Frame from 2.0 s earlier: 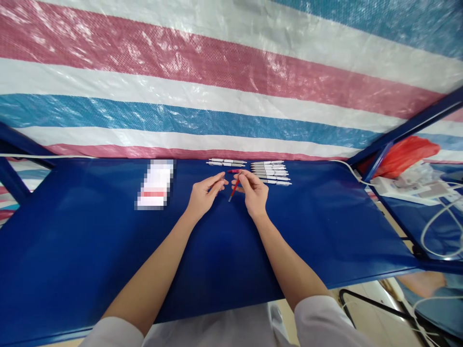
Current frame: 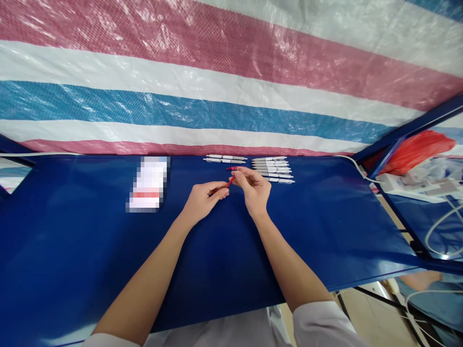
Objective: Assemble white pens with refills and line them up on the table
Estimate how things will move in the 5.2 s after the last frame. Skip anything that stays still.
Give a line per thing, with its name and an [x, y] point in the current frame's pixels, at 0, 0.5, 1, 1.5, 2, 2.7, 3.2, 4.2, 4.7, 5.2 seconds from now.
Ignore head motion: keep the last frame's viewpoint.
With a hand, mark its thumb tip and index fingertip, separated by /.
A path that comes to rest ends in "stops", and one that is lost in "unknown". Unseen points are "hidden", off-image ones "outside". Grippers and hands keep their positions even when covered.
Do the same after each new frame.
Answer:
red pen lower barrel: [220, 190] [216, 188] [211, 189] [212, 188] [212, 189] [212, 186] [210, 186] [213, 189] [216, 191] [215, 194]
red pen refill: [231, 180] [223, 174] [214, 169] [214, 167] [215, 169] [217, 167] [219, 180] [223, 182] [226, 184] [227, 183]
pink-red pen upper barrel: [233, 169] [233, 169] [233, 169] [228, 167] [230, 172] [239, 170] [243, 165] [248, 162] stops
left hand: [228, 190]/[230, 187] [221, 183]/[223, 180] [215, 176]/[217, 175] [216, 175]/[217, 173] [218, 177]/[218, 174] [219, 176]/[219, 173] [216, 188]/[219, 187] [220, 191]/[222, 190] [222, 192]/[224, 192] [224, 192]/[226, 192]
right hand: [237, 173]/[238, 171] [239, 169]/[236, 167] [236, 171]/[229, 168] [236, 167]/[227, 167] [236, 171]/[229, 174] [239, 168]/[241, 161] [245, 163]/[250, 156] [250, 161]/[256, 155] stops

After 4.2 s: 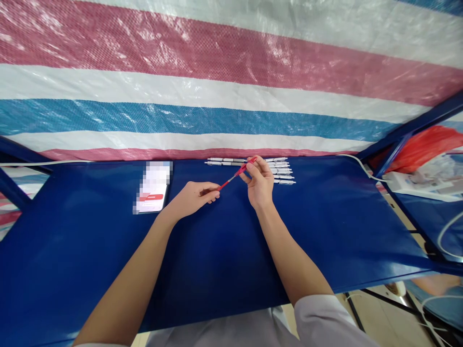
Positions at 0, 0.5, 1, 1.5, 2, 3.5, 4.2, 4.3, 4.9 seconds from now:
red pen lower barrel: [213, 192] [216, 194] [216, 197] [218, 197] [224, 192] [228, 195] [228, 195] [228, 194] [225, 205]
pink-red pen upper barrel: [247, 165] [248, 167] [247, 168] [238, 172] [238, 173] [237, 182] stops
left hand: [220, 194]/[222, 193] [222, 195]/[224, 195] [224, 195]/[227, 195] [226, 193]/[229, 192] [233, 190]/[232, 195] [231, 196]/[235, 195] [233, 199]/[235, 195] [233, 198]/[234, 193] [233, 200]/[237, 197]
right hand: [248, 164]/[254, 158] [250, 164]/[254, 159] [249, 165]/[254, 159] [241, 170]/[245, 159] [239, 172]/[243, 164] [241, 175]/[246, 178] [240, 175]/[245, 178] [240, 174]/[246, 177] [244, 175]/[245, 173]

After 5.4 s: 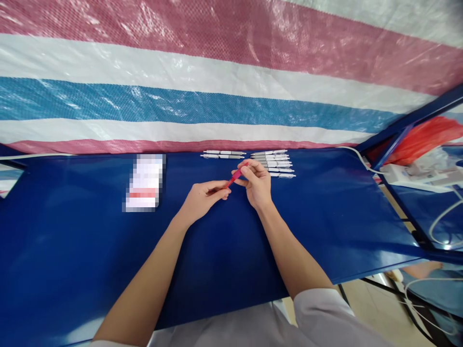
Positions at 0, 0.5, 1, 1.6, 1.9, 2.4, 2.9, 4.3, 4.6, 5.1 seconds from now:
red pen lower barrel: [221, 190] [223, 204] [222, 190] [226, 193] [218, 190] [225, 201] [223, 198] [222, 206] [224, 204] [224, 211]
left hand: [229, 192]/[231, 185] [232, 200]/[236, 199] [231, 192]/[232, 185] [231, 195]/[235, 190] [228, 190]/[230, 183] [232, 198]/[236, 197] [231, 195]/[233, 193] [229, 199]/[234, 200] stops
right hand: [242, 168]/[244, 164] [244, 172]/[243, 171] [242, 168]/[246, 167] [243, 170]/[247, 172] [239, 168]/[246, 169] [240, 173]/[240, 170] [239, 170]/[249, 173] [241, 173]/[237, 168] stops

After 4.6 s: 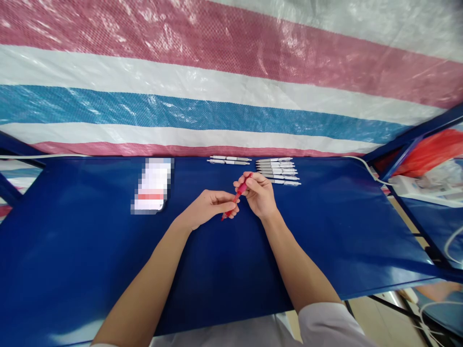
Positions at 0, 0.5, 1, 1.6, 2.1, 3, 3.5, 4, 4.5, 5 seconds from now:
red pen lower barrel: [229, 208] [229, 215] [228, 209] [227, 207] [228, 206] [229, 207] [231, 199] [230, 207] [234, 200] [228, 189]
pink-red pen upper barrel: [243, 186] [243, 188] [244, 186] [245, 185] [243, 184] [244, 185] [243, 183] [243, 185] [247, 181] [232, 163]
left hand: [238, 204]/[240, 205] [235, 204]/[243, 205] [236, 202]/[240, 208] [236, 198]/[242, 200] [235, 199]/[240, 202] [237, 199]/[241, 203] [237, 197]/[238, 202] [239, 201]/[241, 204] [241, 197]/[243, 194] [235, 183]/[232, 173]
right hand: [245, 179]/[244, 175] [245, 179]/[244, 175] [248, 179]/[247, 176] [252, 176]/[248, 171] [248, 176]/[245, 172] [249, 176]/[247, 172] [248, 175]/[248, 171] [246, 176]/[246, 173] [251, 171]/[250, 168] [262, 164]/[253, 165]

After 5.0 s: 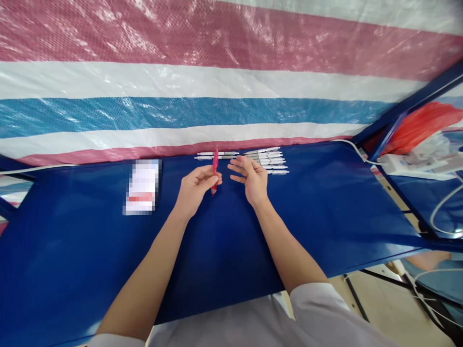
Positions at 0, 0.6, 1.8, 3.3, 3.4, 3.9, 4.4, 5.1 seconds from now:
red pen lower barrel: [214, 184] [212, 172] [245, 166] stops
pink-red pen upper barrel: [216, 159] [187, 163] [229, 174] [224, 171] stops
left hand: [219, 178]/[217, 169] [209, 168]/[198, 165] [209, 185]/[211, 172] [214, 185]/[213, 169] stops
right hand: [243, 157]/[237, 158] [218, 180]/[219, 171] [259, 155]/[251, 157] [260, 161]/[256, 172] [260, 161]/[256, 172] [262, 160]/[257, 170] stops

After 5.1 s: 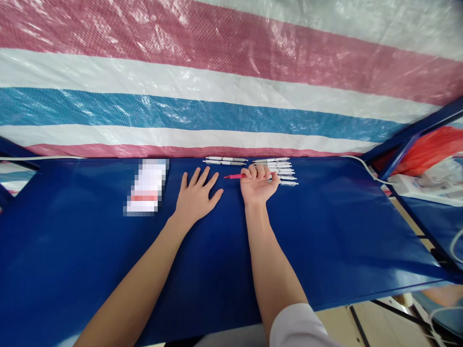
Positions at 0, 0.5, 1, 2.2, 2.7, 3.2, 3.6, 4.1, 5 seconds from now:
pink-red pen upper barrel: [234, 176] [234, 178] [233, 178] [232, 180] [229, 185] [219, 183] [225, 190] [260, 192] [263, 184]
left hand: [220, 190]/[218, 174] [220, 191]/[218, 175] [220, 190]/[218, 174] [220, 189]/[218, 172] [221, 188]/[225, 184] [217, 185]/[220, 183] stops
right hand: [276, 171]/[266, 180] [272, 171]/[266, 181] [272, 171]/[266, 181] [281, 169]/[264, 184] [275, 166]/[262, 178] [229, 190]/[217, 183] [236, 189]/[228, 187] [269, 195]/[263, 191] [274, 186]/[265, 185]

